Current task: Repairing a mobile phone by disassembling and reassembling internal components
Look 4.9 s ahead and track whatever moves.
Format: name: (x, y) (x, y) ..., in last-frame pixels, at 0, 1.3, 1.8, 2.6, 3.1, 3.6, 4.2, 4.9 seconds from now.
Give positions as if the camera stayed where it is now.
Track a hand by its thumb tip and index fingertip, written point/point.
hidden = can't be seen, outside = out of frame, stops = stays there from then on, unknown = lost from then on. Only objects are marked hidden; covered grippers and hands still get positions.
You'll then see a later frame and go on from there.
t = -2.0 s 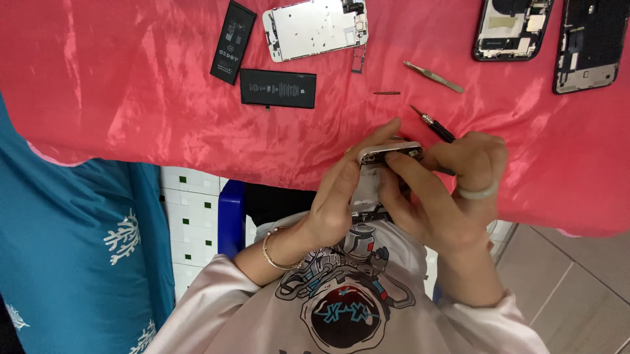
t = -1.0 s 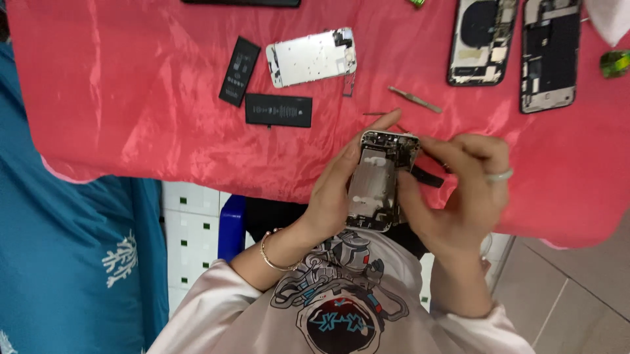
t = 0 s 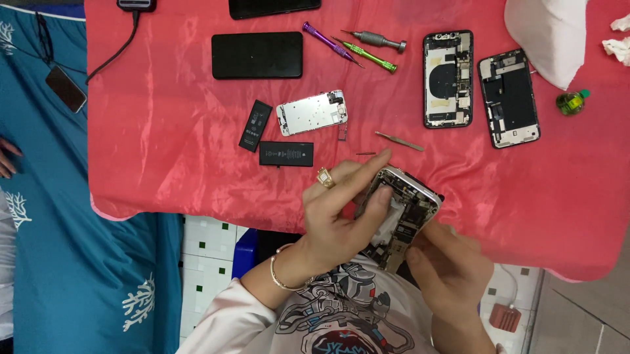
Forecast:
silver phone rear housing: (396, 218) (387, 216) (382, 218) (385, 233) (383, 235) (387, 240) (385, 244) (385, 246)
narrow phone logic board: (407, 228) (417, 223) (420, 223) (453, 174) (446, 241) (453, 261) (438, 266) (439, 268)
left hand: (386, 187)/(385, 153) (384, 200)/(392, 150) (362, 175)/(397, 166) (370, 182)/(419, 175) (384, 201)/(413, 175) (388, 213)/(410, 177) (386, 219)/(409, 183) (386, 220)/(409, 184)
right hand: (410, 249)/(417, 224) (418, 229)/(424, 173) (410, 215)/(426, 206) (445, 180)/(455, 185) (431, 225)/(442, 217) (495, 243)/(508, 240) (434, 268)/(452, 254) (433, 264)/(451, 256)

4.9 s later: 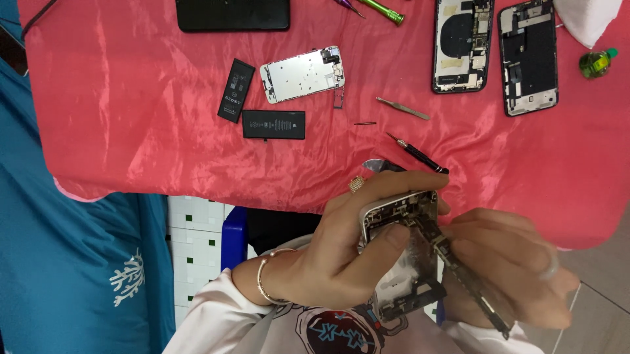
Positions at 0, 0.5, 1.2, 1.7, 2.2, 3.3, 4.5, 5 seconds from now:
silver phone rear housing: (404, 254) (402, 242) (400, 244) (396, 228) (392, 216) (400, 181) (407, 173) (401, 181)
narrow phone logic board: (463, 273) (447, 263) (431, 261) (421, 240) (416, 219) (400, 189) (375, 188) (368, 191)
left hand: (405, 222)/(435, 177) (402, 214)/(423, 156) (397, 212)/(420, 171) (384, 192)/(411, 146) (383, 184)/(402, 136) (387, 203)/(393, 133) (357, 179)/(413, 112) (369, 193)/(409, 118)
right hand: (457, 270)/(477, 258) (433, 262)/(461, 254) (440, 260)/(447, 250) (439, 239)/(432, 233) (432, 230)/(429, 219) (404, 187)/(419, 171) (383, 203)/(388, 198) (369, 212)/(380, 202)

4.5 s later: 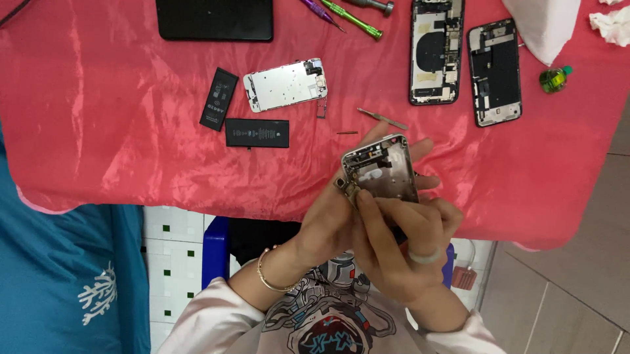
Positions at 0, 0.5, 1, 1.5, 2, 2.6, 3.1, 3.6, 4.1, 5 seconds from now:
silver phone rear housing: (384, 182) (378, 190) (376, 193) (377, 196) (380, 196) (389, 197) (392, 200) (396, 198) (388, 192) (349, 162)
narrow phone logic board: (354, 197) (348, 200) (354, 210) (356, 219) (362, 230) (373, 238) (375, 242) (377, 243) (358, 210) (334, 170)
left hand: (337, 189)/(389, 124) (349, 202)/(386, 130) (358, 219)/(380, 134) (363, 223)/(371, 136) (375, 227)/(363, 149) (383, 222)/(374, 167) (376, 218)/(380, 175) (382, 215)/(385, 177) (378, 213)/(368, 163) (333, 155)/(331, 105)
right hand: (362, 211)/(367, 206) (349, 220)/(360, 210) (358, 221)/(366, 220) (368, 222)/(377, 220) (379, 216)/(392, 212) (393, 219)/(399, 221) (396, 222)/(398, 222) (399, 223)/(398, 221) (399, 212)/(395, 213) (363, 151)/(370, 149)

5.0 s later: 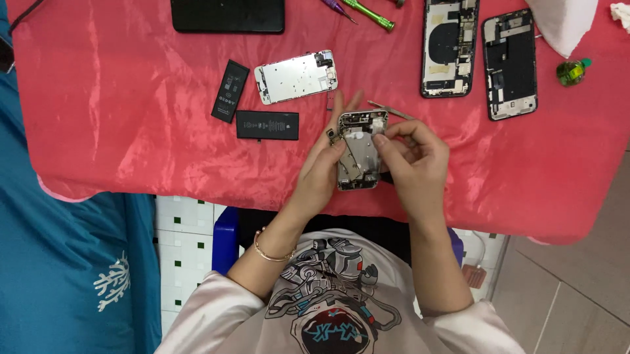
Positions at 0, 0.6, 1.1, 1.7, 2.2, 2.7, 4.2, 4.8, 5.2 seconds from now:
silver phone rear housing: (361, 149) (374, 129) (371, 121) stops
narrow phone logic board: (345, 157) (308, 146) (332, 159) (376, 134) outside outside outside outside outside
left hand: (346, 142)/(343, 92) (300, 134)/(307, 84) (307, 130)/(374, 90) (370, 149)/(431, 55) unknown
right hand: (375, 139)/(382, 137) (388, 122)/(397, 116) (389, 132)/(393, 121) (380, 182)/(393, 177) (439, 88)/(451, 118) outside/(449, 41) (445, 39)/(446, 63) (455, 72)/(463, 102) (509, 63)/(451, 108)

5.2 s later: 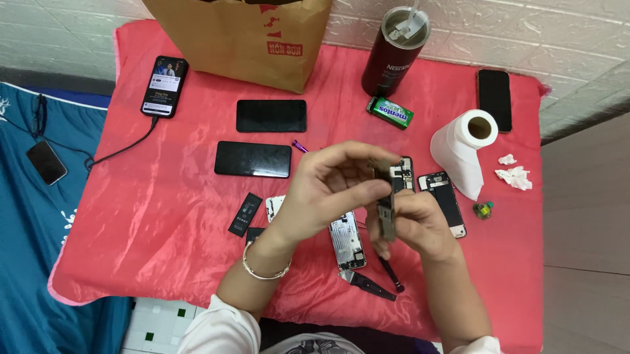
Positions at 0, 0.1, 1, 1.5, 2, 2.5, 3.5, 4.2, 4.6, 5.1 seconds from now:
narrow phone logic board: (386, 201) (387, 193) (397, 180) (392, 182) (396, 178) (306, 243) (309, 251) (311, 245) (329, 255) (360, 330)
left hand: (387, 189)/(392, 151) (389, 186)/(388, 153) (386, 183)/(394, 180) (383, 181)/(392, 184) (398, 195)/(392, 194) (308, 248)/(308, 244) (310, 257)/(303, 257) (314, 253)/(306, 254) (327, 264)/(323, 261) (345, 336)/(355, 329)
right hand: (394, 225)/(380, 240) (390, 222)/(372, 229) (387, 205)/(383, 220) (398, 198)/(386, 226) (400, 198)/(395, 207) (364, 255)/(366, 245) (355, 241)/(358, 235) (365, 233)/(364, 236) (350, 267)/(344, 261) outside

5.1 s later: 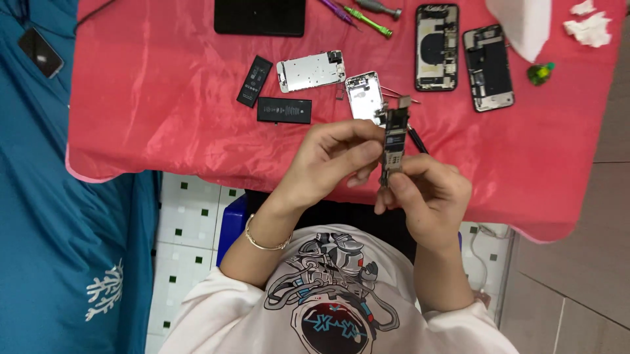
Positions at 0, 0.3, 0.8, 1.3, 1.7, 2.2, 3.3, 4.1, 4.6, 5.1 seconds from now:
narrow phone logic board: (395, 143) (393, 198) (393, 209) (390, 192) (396, 210) (401, 220) (409, 225) (382, 225) (388, 200) (390, 234)
left hand: (376, 148)/(388, 144) (395, 215)/(410, 190) (388, 220)/(376, 212) (403, 209)/(375, 215) (401, 207)/(378, 230) (388, 221)/(368, 260) (382, 216)/(379, 235) (378, 232)/(385, 201) (380, 192)/(381, 181) (377, 223)/(383, 204)
right hand: (388, 173)/(385, 186) (405, 227)/(399, 232) (416, 236)/(400, 218) (401, 219)/(387, 222) (404, 224)/(388, 228) (419, 233)/(402, 236) (424, 251)/(424, 230) (402, 250)/(417, 239) (372, 206)/(371, 212) (398, 221)/(393, 226)

